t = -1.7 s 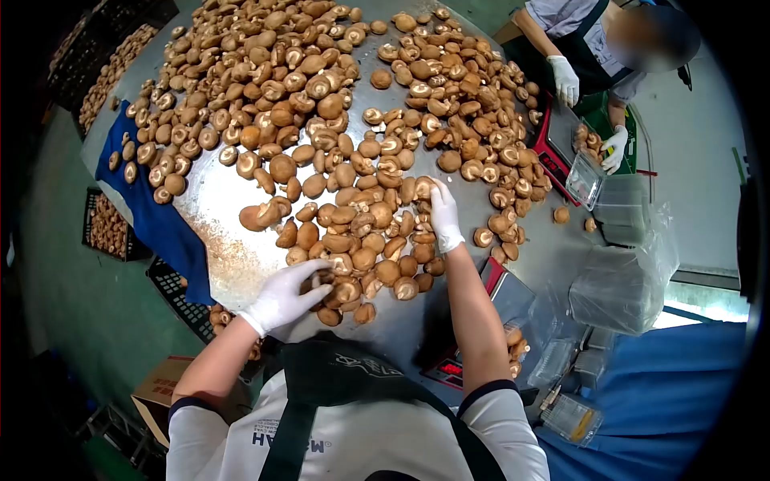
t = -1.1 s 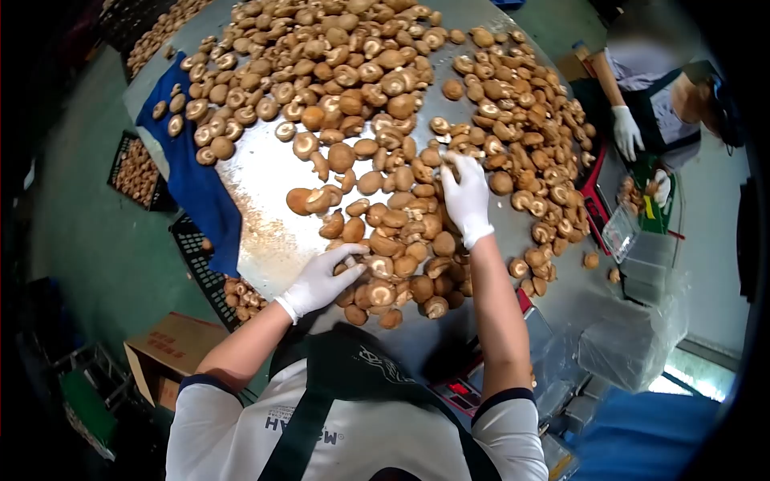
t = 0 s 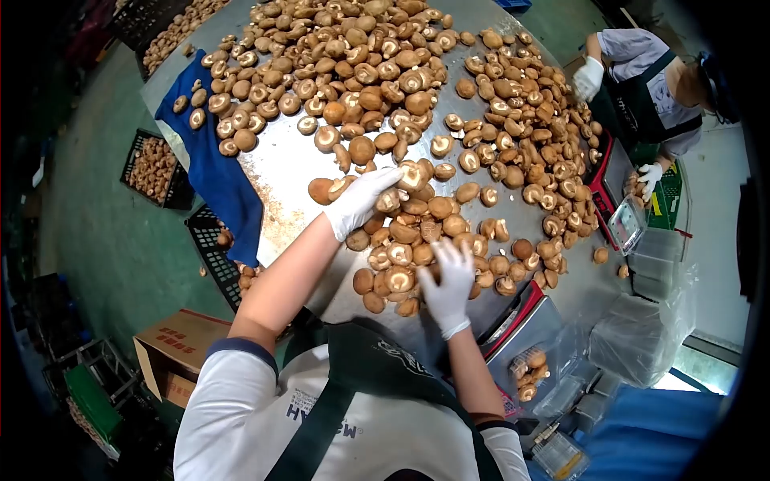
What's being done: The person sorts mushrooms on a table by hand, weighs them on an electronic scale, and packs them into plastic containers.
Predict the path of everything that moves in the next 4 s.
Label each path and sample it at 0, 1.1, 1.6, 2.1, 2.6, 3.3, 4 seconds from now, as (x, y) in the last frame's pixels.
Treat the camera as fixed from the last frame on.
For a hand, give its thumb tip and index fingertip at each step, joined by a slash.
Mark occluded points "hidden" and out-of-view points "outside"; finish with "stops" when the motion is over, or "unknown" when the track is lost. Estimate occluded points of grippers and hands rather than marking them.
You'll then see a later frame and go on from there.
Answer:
brown mushroom with pale underside: hidden hidden hidden hidden (519, 218) (536, 267) hidden
left hand: (399, 172)/(411, 174) (401, 253)/(403, 234) (393, 281)/(396, 263) (367, 264)/(367, 238) (377, 255)/(381, 238) (404, 278)/(412, 266) (378, 212)/(383, 187)
right hand: (422, 269)/(435, 243) (470, 215)/(472, 209) (479, 290)/(504, 277) (436, 262)/(452, 246) (518, 223)/(521, 210) (554, 279)/(544, 253) (434, 233)/(448, 209)

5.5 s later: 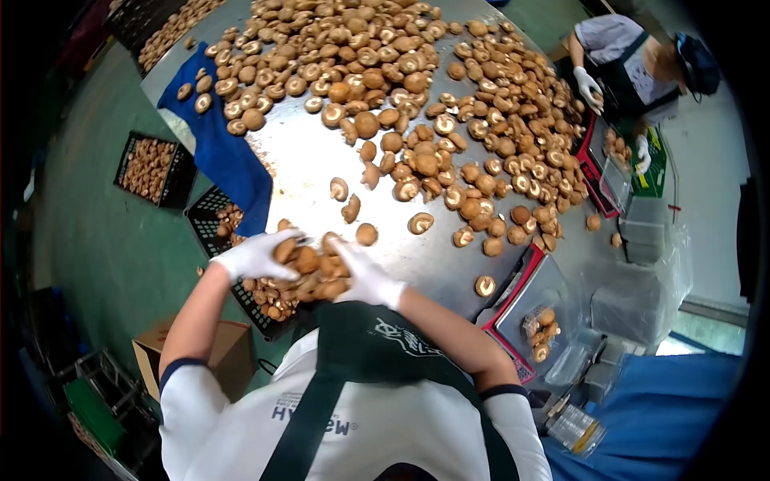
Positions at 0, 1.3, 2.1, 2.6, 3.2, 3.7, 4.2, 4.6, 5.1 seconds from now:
bunch of brown mushrooms: (409, 162) (397, 182) (261, 264) hidden hidden hidden hidden hidden hidden
handful of brown mushrooms: hidden hidden (361, 272) (331, 274) hidden hidden hidden hidden hidden
handful of brown mushrooms: hidden hidden hidden hidden (428, 131) (434, 133) (423, 196) (423, 189) (430, 244)
left hand: (296, 281)/(302, 236) (383, 154)/(384, 132) (247, 277)/(237, 247) (327, 299)/(304, 251) (365, 198)/(358, 160) (423, 116)/(426, 104) (432, 159)/(436, 157) (429, 185)/(432, 168) (440, 239)/(445, 215)
right hand: (335, 299)/(331, 237) (418, 209)/(427, 156) (446, 232)/(464, 198) (345, 296)/(340, 249) (453, 173)/(471, 156) (446, 131)/(459, 111) (437, 211)/(445, 193) (431, 252)/(456, 227) (445, 234)/(449, 219)

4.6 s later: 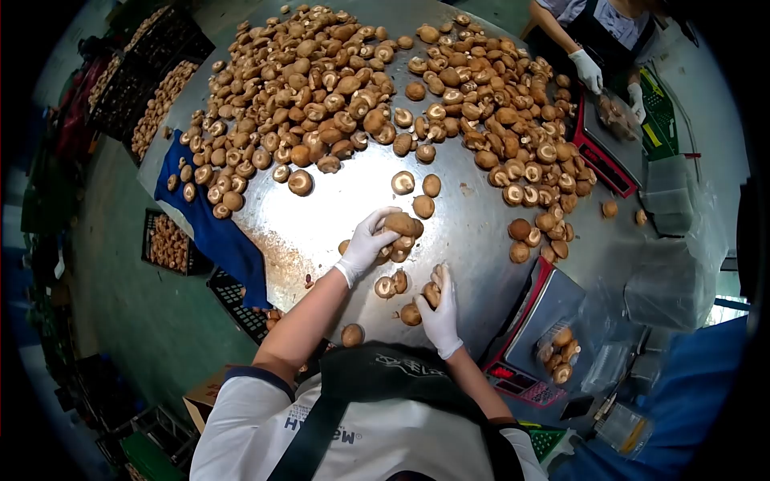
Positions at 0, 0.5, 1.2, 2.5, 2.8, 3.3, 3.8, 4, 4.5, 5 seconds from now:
handful of brown mushrooms: (399, 234) (418, 288) (406, 291) (400, 285) (342, 332) hidden hidden hidden hidden hidden
handful of brown mushrooms: hidden hidden hidden hidden (319, 284) (319, 284) (310, 298) (288, 329) hidden hidden
left hand: (398, 234)/(401, 213) (418, 288)/(420, 261) (410, 148)/(410, 133) (410, 261)/(416, 258) (336, 341)/(345, 311) (275, 307)/(260, 280) (300, 307)/(309, 267) (279, 341)/(290, 306) (304, 291)/(313, 276) (447, 365)/(448, 327)
right hand: (419, 297)/(442, 266) (425, 280)/(428, 263) (482, 287)/(498, 270) (427, 313)/(441, 280) (352, 354)/(350, 307) (410, 278)/(426, 240) (311, 324)/(305, 274) (303, 351)/(286, 315) (326, 346)/(329, 304) (567, 361)/(586, 350)

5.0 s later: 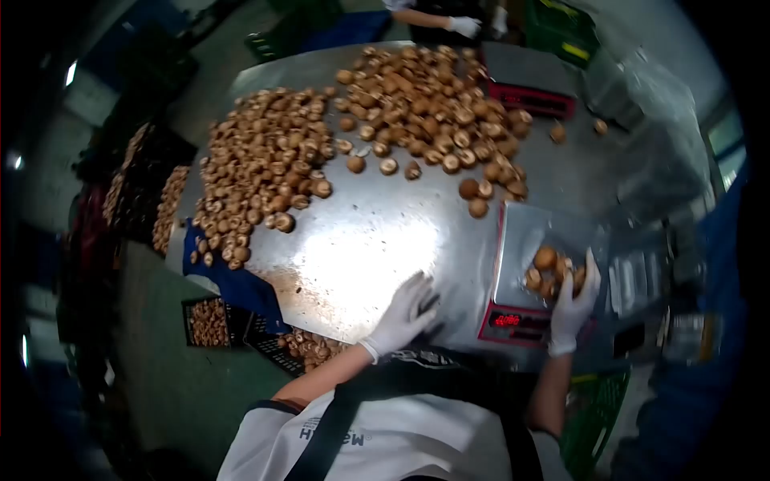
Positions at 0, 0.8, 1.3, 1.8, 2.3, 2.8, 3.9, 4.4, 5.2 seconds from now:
heap of brown mushrooms: (283, 168) (283, 168) (276, 167) (290, 173) (310, 171) (356, 191) (336, 219) stops
left hand: (422, 316)/(414, 283) (334, 286)/(318, 274) (222, 173)/(207, 172) (234, 162)/(223, 164) (275, 153)/(269, 151) (339, 165)/(321, 152) (334, 259)/(323, 242) (322, 205)/(313, 190) (295, 249)/(308, 245)
right hand: (552, 275)/(567, 254) (375, 156)/(394, 108) (295, 135)/(301, 115) (267, 125)/(273, 116) (291, 135)/(283, 132) (358, 157)/(350, 139) (324, 206)/(316, 189) (383, 203)/(380, 189) (393, 221)/(394, 198)

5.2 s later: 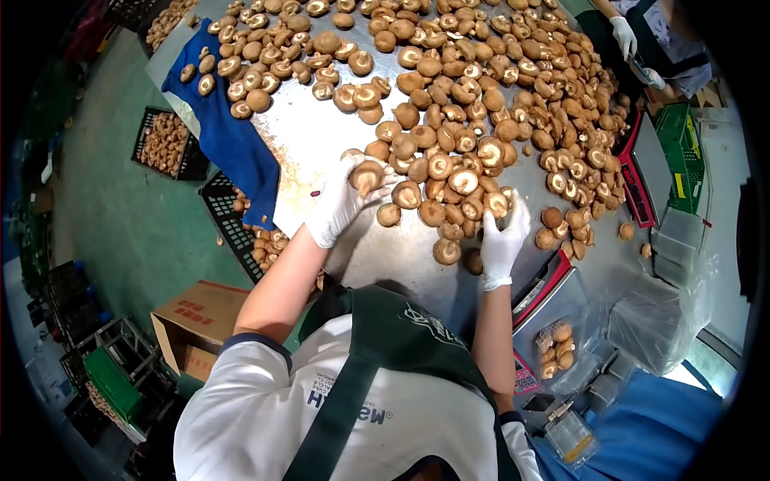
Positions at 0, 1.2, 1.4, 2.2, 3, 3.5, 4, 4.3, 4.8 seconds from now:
large brown mushrooms: hidden hidden (407, 186) (379, 214) (393, 201) (390, 201) (417, 222) (419, 241) (407, 284)
few brown shiitake mushrooms: hidden hidden hidden (414, 136) (415, 141) (434, 167) (461, 216) (469, 252) (446, 288)
left hand: (357, 155)/(376, 160) (411, 214)/(419, 188) (408, 195)/(416, 180) (380, 218)/(385, 206) (396, 203)/(402, 194) (381, 200)/(394, 186) (405, 216)/(419, 202) (411, 246)/(420, 217) (412, 305)/(411, 276)
right hand: (494, 211)/(514, 193) (457, 221)/(457, 206) (646, 218)/(649, 201) (438, 167)/(434, 157) (414, 153)/(419, 129) (430, 183)/(447, 156) (449, 230)/(474, 199) (456, 262)/(485, 229) (475, 286)/(440, 257)

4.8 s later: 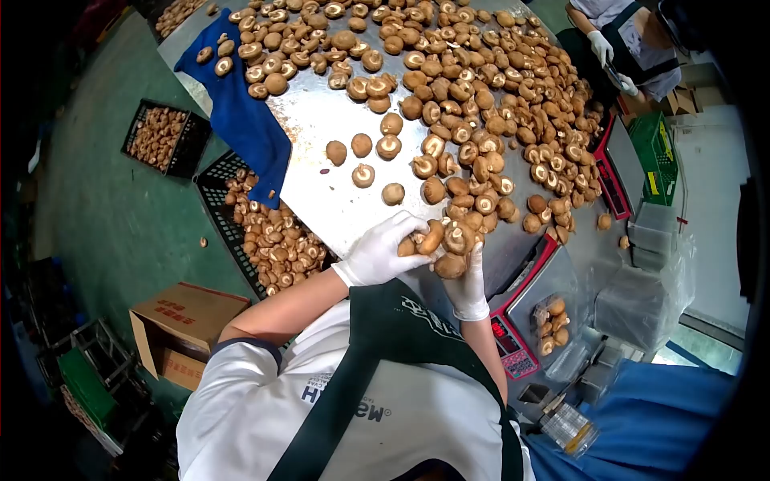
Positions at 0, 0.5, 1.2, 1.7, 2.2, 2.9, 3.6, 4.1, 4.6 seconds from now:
large brown mushrooms: (422, 239) (439, 261) (563, 341) hidden hidden hidden hidden hidden hidden
few brown shiitake mushrooms: (456, 247) (466, 263) (569, 339) (559, 327) stops
few brown shiitake mushrooms: hidden hidden hidden (443, 226) (438, 220) (426, 243) (440, 238) (439, 230) (431, 230)
left hand: (428, 260)/(426, 231) (445, 280)/(453, 235) (558, 337)/(582, 326) (426, 243)/(445, 222) (451, 237)/(462, 207) (433, 229)/(441, 239) (455, 218)/(461, 208) (448, 222)/(456, 208) (430, 204)/(448, 222)
right hand: (482, 242)/(447, 223) (491, 254)/(452, 230) (564, 341)/(582, 338) (510, 252)/(521, 236) (496, 232)/(478, 233) (463, 229)/(474, 221) (478, 226)/(473, 215) (507, 181)/(506, 177) (479, 201)/(490, 186)

